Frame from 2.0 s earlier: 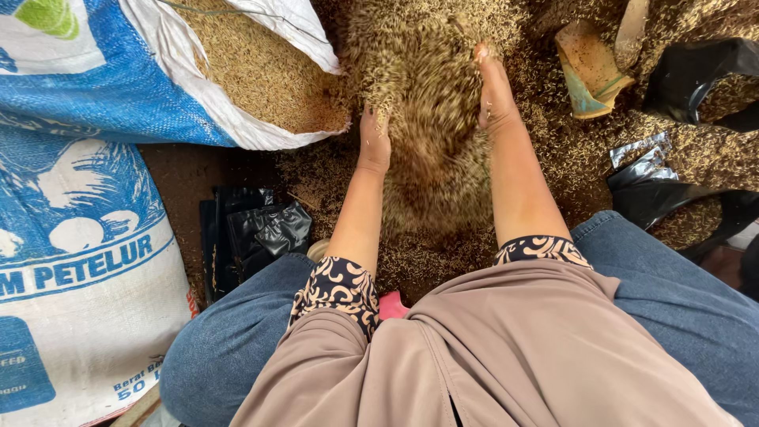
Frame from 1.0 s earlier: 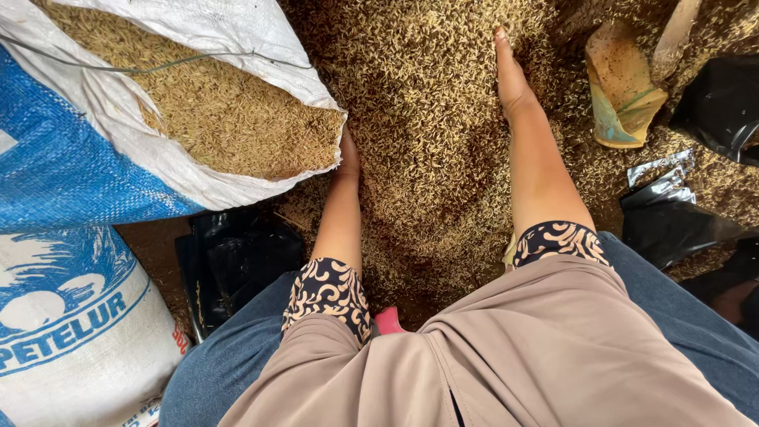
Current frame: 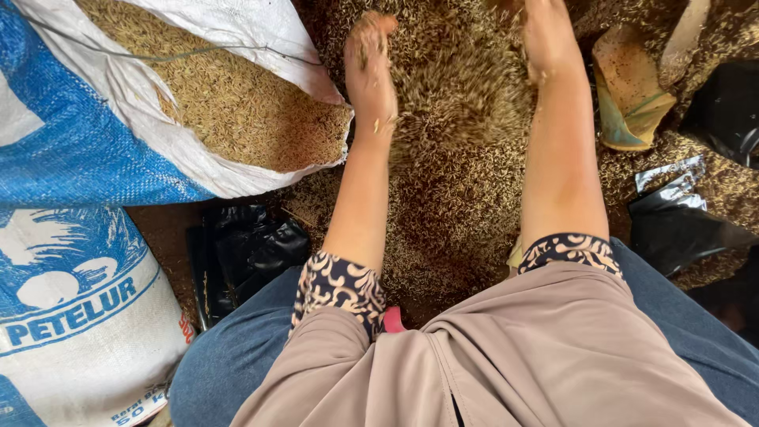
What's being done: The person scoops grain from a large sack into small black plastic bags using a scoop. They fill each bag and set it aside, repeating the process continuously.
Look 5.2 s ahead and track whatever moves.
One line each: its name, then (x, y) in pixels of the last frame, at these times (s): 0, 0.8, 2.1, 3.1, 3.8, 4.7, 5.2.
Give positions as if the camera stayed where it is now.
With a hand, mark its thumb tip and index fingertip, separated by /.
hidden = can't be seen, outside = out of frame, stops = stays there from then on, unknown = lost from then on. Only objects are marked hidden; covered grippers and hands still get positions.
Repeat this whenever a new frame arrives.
stack of flat black plastic bags: (243, 255) (243, 255) (243, 255) (243, 255) (262, 267) (275, 220) (254, 222)
left hand: (373, 43)/(385, 28) (376, 11)/(365, 19) (412, 163)/(383, 113) (336, 214)/(314, 196) (271, 244)/(250, 242) (278, 221)/(249, 209) (275, 232)/(271, 228)
right hand: outside outside (418, 130)/(414, 85) (410, 182)/(415, 160) (378, 202)/(378, 186) (391, 192)/(391, 176) (293, 242)/(297, 199)

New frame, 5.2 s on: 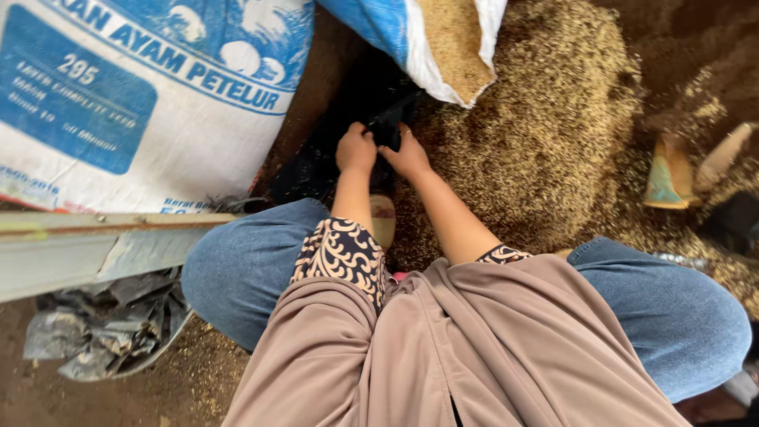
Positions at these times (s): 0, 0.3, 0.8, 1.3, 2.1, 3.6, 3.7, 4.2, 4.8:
small black plastic bag: hidden hidden (360, 142) (385, 149) (454, 155) (562, 160) (561, 155) (552, 142) (567, 135)
stack of flat black plastic bags: (350, 119) (355, 126) (336, 130) (323, 86) (386, 127) stops
left hand: (369, 133)/(364, 130) (359, 132)/(355, 127) (315, 148)/(309, 137) (302, 77)/(287, 62) (436, 165)/(440, 160) (547, 180)/(539, 124) (534, 160)/(546, 119) (522, 124)/(515, 117) (547, 130)/(547, 109)
right hand: (381, 148)/(403, 120) (370, 141)/(374, 128) (372, 149)/(382, 103) (402, 134)/(401, 102) (473, 141)/(466, 115) (608, 140)/(612, 133) (606, 138)/(612, 129) (589, 156)/(597, 147) (588, 162)/(592, 137)

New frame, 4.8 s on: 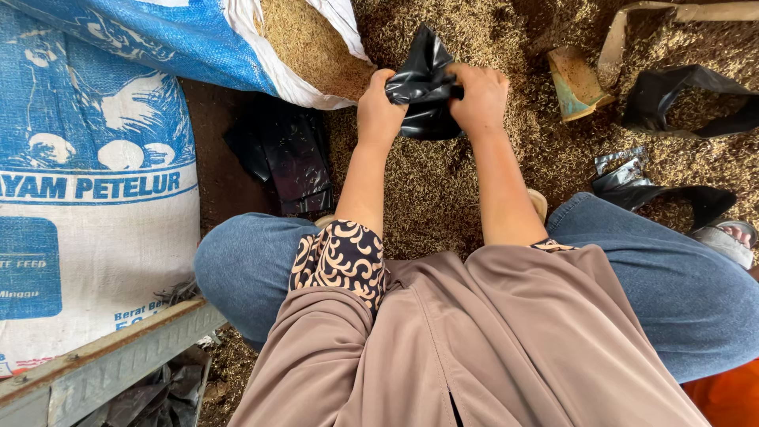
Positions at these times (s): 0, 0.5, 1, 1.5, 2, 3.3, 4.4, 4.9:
small black plastic bag: (425, 89) (434, 89) (412, 90) (404, 104) (425, 108) (411, 118) (427, 114) (434, 128)
left hand: (403, 94)/(391, 76) (404, 94)/(405, 76) (370, 85)/(369, 92) (385, 114)/(385, 110) (387, 91)/(378, 75) (373, 88)/(369, 85) (388, 100)/(384, 94) (414, 115)/(402, 103)
right hand: (460, 103)/(449, 79) (459, 79)/(461, 57) (463, 99)/(461, 79) (413, 83)/(397, 94) (419, 93)/(415, 87) (389, 174)/(385, 140) (449, 74)/(435, 80) (432, 86)/(419, 99)

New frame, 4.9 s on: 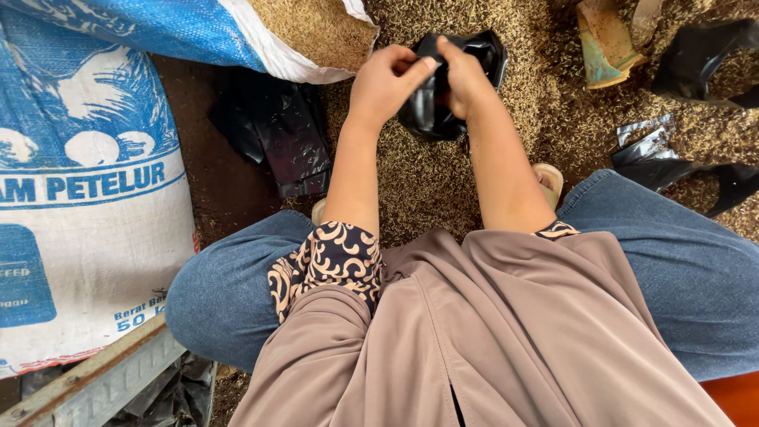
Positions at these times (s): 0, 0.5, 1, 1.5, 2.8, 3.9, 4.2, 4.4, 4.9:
small black plastic bag: (445, 88) (421, 65) (418, 71) (417, 72) (410, 79) (416, 78) (415, 80) (415, 79) (409, 81)
yellow-green plastic scoop: (607, 45) (607, 45) (605, 36) (542, 23) (520, 8) (489, 36) (577, 54) (548, 71) (508, 48)
left hand: (423, 74)/(409, 60) (375, 53)/(367, 45) (395, 52)/(371, 44) (386, 50)/(369, 48) (385, 64)/(365, 45) (376, 54)/(380, 31) (379, 47)/(369, 25) (381, 49)/(367, 31) (380, 54)/(364, 35)
right hand: (443, 37)/(427, 54) outside (600, 76)/(600, 78) (559, 63)/(578, 24) (517, 24)/outside (533, 38)/outside (595, 78)/(629, 14) (560, 92)/(592, 46) (502, 71)/(530, 45)

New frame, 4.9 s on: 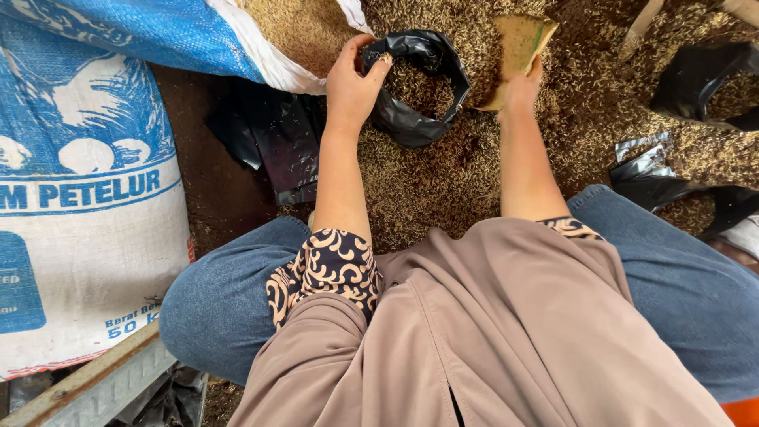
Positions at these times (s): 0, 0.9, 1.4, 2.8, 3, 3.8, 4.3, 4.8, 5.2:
small black plastic bag: (416, 88) (413, 110) (412, 86) (416, 92) (417, 107) (414, 90) (431, 68) (430, 87) (464, 84)
yellow-green plastic scoop: (517, 57) (484, 58) (512, 35) (525, 50) (494, 54) (519, 47) (547, 52) stops
left hand: (388, 60)/(373, 39) (377, 48)/(373, 41) (367, 48)/(361, 38) (374, 47)/(370, 47) (367, 52)/(360, 44) (381, 61)/(362, 43) (384, 59)/(377, 65) (405, 59)/(403, 66) (492, 103)/(486, 103)
right hand: (510, 79)/(539, 54) (501, 57)/outside (540, 35)/outside (554, 45)/outside (521, 56)/outside (472, 67)/(483, 79) (476, 72)/(490, 60) (466, 71)/(445, 74) (466, 101)/(460, 100)

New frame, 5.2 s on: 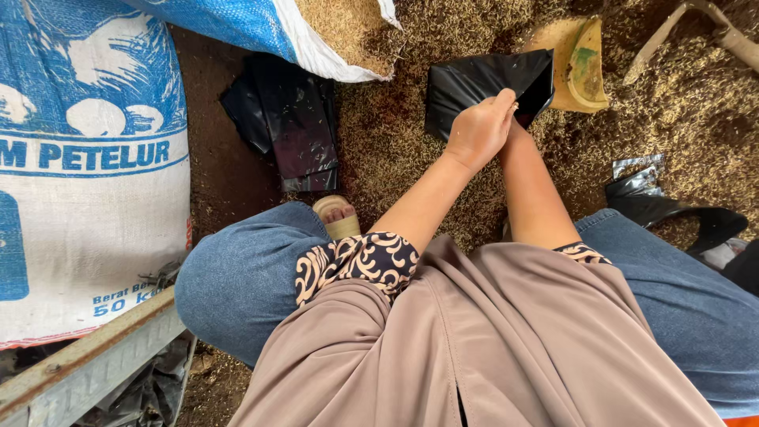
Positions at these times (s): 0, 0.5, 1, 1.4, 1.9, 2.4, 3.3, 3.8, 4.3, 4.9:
small black plastic bag: (480, 89) (493, 76) (499, 79) (482, 74) (459, 86) (475, 81) (461, 86) (453, 93) (431, 101) (459, 82)
left hand: (512, 107)/(507, 107) (474, 55)/(470, 56) (501, 56)/(492, 9) (472, 28)/(473, 9) (426, 125)/(417, 110) (462, 77)/(466, 76) (443, 50)/(443, 45) (426, 67)/(420, 57) (435, 42)/(408, 6) (443, 25)/(429, 25)
right hand: (477, 106)/(471, 105) (473, 98)/(466, 97) (542, 64)/(544, 63) (521, 66)/(528, 63) (502, 37)/(503, 25) (451, 107)/(456, 87) (435, 97)/(437, 76) (485, 122)/(475, 111) (442, 93)/(442, 78) (537, 34)/(540, 25)

